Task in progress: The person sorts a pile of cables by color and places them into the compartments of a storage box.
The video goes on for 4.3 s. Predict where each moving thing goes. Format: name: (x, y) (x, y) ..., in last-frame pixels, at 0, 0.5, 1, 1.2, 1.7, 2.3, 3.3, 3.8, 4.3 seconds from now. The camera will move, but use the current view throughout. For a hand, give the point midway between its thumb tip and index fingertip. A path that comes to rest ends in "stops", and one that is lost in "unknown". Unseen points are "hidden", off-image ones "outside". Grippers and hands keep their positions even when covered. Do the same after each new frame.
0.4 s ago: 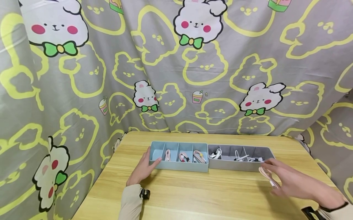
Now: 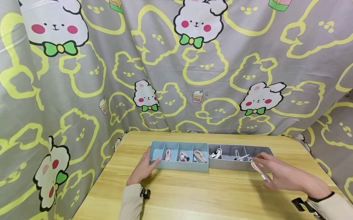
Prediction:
coiled pale pink cable: (259, 170) (245, 163) (234, 158) (230, 156) (221, 152) (210, 149) (193, 146) (185, 145) (179, 144)
right hand: (257, 174) (245, 166) (233, 160) (228, 158) (219, 154) (209, 151) (190, 149) (182, 148) (176, 149)

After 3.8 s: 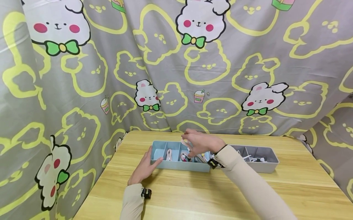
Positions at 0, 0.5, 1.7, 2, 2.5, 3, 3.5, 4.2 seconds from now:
coiled pale pink cable: (186, 145) (181, 144) (168, 145) (165, 145) (160, 146) (157, 147) (156, 148) (158, 151)
right hand: (183, 148) (178, 149) (167, 150) (164, 151) (160, 153) (157, 153) (156, 151) (155, 149)

